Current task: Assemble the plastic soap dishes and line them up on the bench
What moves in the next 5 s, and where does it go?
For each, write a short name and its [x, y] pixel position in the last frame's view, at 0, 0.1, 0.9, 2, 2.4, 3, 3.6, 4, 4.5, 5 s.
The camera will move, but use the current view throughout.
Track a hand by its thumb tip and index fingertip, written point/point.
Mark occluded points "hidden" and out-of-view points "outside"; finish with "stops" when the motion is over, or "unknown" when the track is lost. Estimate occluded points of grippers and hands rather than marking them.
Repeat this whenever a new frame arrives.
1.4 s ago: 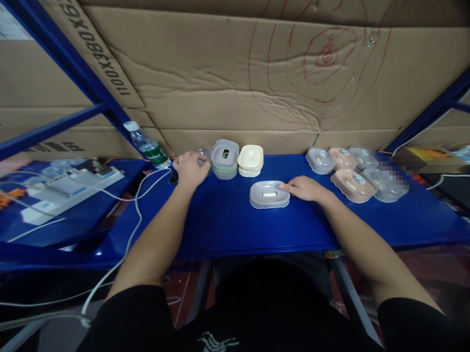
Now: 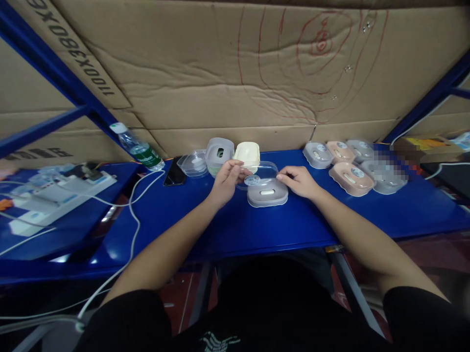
lilac slotted soap dish tray: [267, 193] [267, 193] [267, 193] [268, 193] [269, 193] [290, 185] [314, 184] [328, 184] stops
clear soap dish lid: [258, 175] [259, 175] [266, 182] [269, 188] [269, 188] [290, 181] [314, 180] [328, 180] stops
left hand: [239, 164]/[241, 167] [239, 165]/[243, 160] [263, 199]/[256, 169] [267, 204]/[264, 178] [267, 206]/[265, 178] [261, 198]/[262, 181] [263, 203]/[265, 188] stops
right hand: [276, 177]/[277, 179] [277, 175]/[280, 181] [278, 171]/[287, 184] [281, 178]/[290, 189] [279, 178]/[286, 181] [284, 183]/[280, 171] unknown

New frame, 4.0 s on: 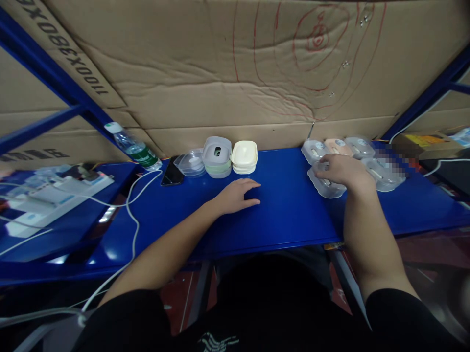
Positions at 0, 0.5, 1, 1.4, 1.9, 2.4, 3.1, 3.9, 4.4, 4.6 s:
cream soap dish base: [245, 153] [245, 153] [245, 153] [245, 153] [245, 153] [246, 155] [262, 169] [262, 189] stops
left hand: [261, 202]/[263, 187] [261, 203]/[262, 187] [260, 203]/[262, 187] [260, 202]/[262, 187] [250, 185]/[251, 176] [240, 170]/[243, 165] [243, 180]/[242, 177] [245, 186]/[249, 179] [227, 165]/[224, 158] [219, 164]/[216, 161]
right hand: [317, 174]/[320, 164] [318, 172]/[323, 162] [318, 171]/[325, 161] [318, 170]/[325, 162] [274, 179]/[273, 166] [261, 192]/[258, 183] [273, 171]/[274, 157] [274, 182]/[280, 189] [272, 184]/[283, 193] [270, 186]/[285, 195]

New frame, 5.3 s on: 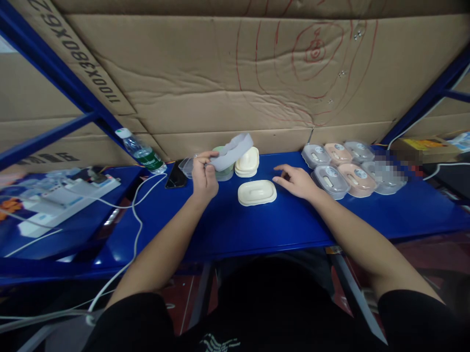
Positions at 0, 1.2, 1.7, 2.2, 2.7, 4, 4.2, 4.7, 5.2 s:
lilac slotted soap dish tray: [231, 153] [259, 181] [258, 186] [258, 187] [257, 190] stops
clear soap dish lid: [187, 166] [187, 166] [187, 166] [187, 166] [187, 166] [196, 157] [189, 147] [241, 180] [248, 177]
left hand: [210, 167]/[211, 165] [250, 199]/[246, 172] [250, 206]/[251, 177] [248, 206]/[250, 179] [249, 207]/[249, 181] [196, 156]/[191, 161] [178, 152]/[181, 159] [220, 164]/[229, 172] [253, 195]/[246, 161]
right hand: [273, 178]/[273, 171] [271, 180]/[281, 190] [270, 185]/[281, 194] [269, 186]/[279, 195] [269, 188]/[279, 196] [270, 188]/[283, 194] [270, 188]/[279, 192] [268, 185]/[267, 175] [272, 171]/[272, 174]

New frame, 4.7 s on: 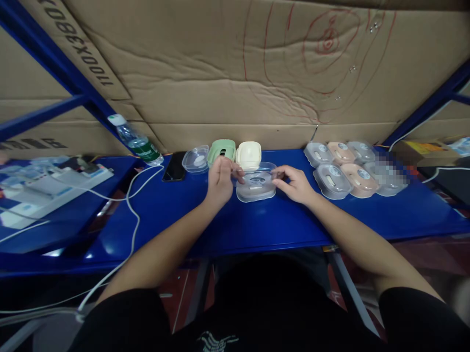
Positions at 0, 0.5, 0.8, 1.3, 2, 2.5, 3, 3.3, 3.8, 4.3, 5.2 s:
lilac slotted soap dish tray: [256, 189] [256, 189] [256, 189] [256, 189] [256, 187] [262, 186] [269, 183] [288, 169] [295, 163] [298, 162] [298, 160]
clear soap dish lid: [256, 176] [258, 173] [257, 179] [256, 182] [256, 182] [262, 182] [269, 179] [288, 165] [296, 159] [298, 158] [298, 156]
left hand: [224, 157]/[232, 166] [254, 192]/[249, 156] [253, 192]/[250, 164] [252, 196]/[250, 172] [250, 196]/[249, 173] [254, 194]/[254, 175] [258, 197]/[258, 175] [256, 197]/[258, 182] stops
right hand: [271, 182]/[270, 172] [276, 168]/[275, 171] [273, 171]/[270, 168] [271, 176]/[268, 174] [270, 177]/[266, 175] [278, 170]/[278, 166] [264, 194]/[267, 178] [289, 174]/[287, 162] [298, 170]/[292, 159] [283, 176]/[286, 164] [285, 176]/[289, 171]

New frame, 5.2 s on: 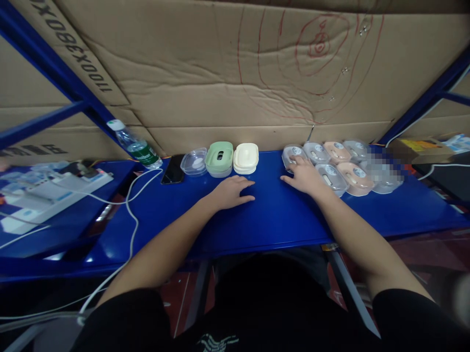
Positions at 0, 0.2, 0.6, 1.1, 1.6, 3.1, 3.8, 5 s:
cream soap dish base: [246, 155] [246, 155] [246, 155] [246, 155] [246, 155] [256, 169] [266, 176] [263, 199]
left hand: [254, 198]/[255, 184] [254, 198]/[255, 184] [254, 198]/[255, 184] [253, 197]/[254, 184] [253, 198]/[255, 184] [249, 190]/[245, 184] [250, 188]/[245, 189] [250, 187]/[254, 182]
right hand: [282, 177]/[286, 171] [282, 175]/[286, 172] [284, 174]/[288, 174] [269, 192]/[270, 180] [272, 186]/[275, 174] [271, 189]/[271, 174] [278, 171]/[275, 158] [271, 190]/[282, 193]

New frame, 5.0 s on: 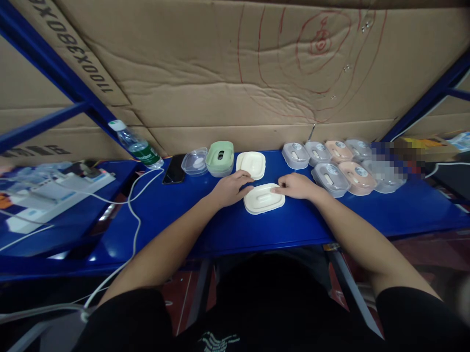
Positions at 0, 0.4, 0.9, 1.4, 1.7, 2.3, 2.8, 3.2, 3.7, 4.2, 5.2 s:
green slotted soap dish tray: [220, 154] [220, 154] [220, 154] [221, 154] [225, 148] [261, 169] [264, 172] [262, 182] [261, 194] [262, 197] [263, 192]
left hand: [251, 187]/[255, 182] [249, 186]/[250, 178] [239, 172]/[238, 165] [226, 167]/[227, 164] [226, 165]/[228, 164] [241, 167]/[240, 167] [254, 193]/[248, 158] [250, 205]/[253, 170] [247, 216]/[255, 188] [248, 218]/[256, 192] [210, 157]/[205, 155]
right hand: [272, 190]/[283, 192] [273, 190]/[283, 192] [272, 190]/[286, 193] [271, 192]/[285, 194] [271, 191]/[280, 193] [275, 173]/[276, 157] [277, 168]/[288, 178] [274, 177]/[287, 186] [271, 188]/[288, 193] [270, 194]/[286, 198] [271, 187]/[286, 195]

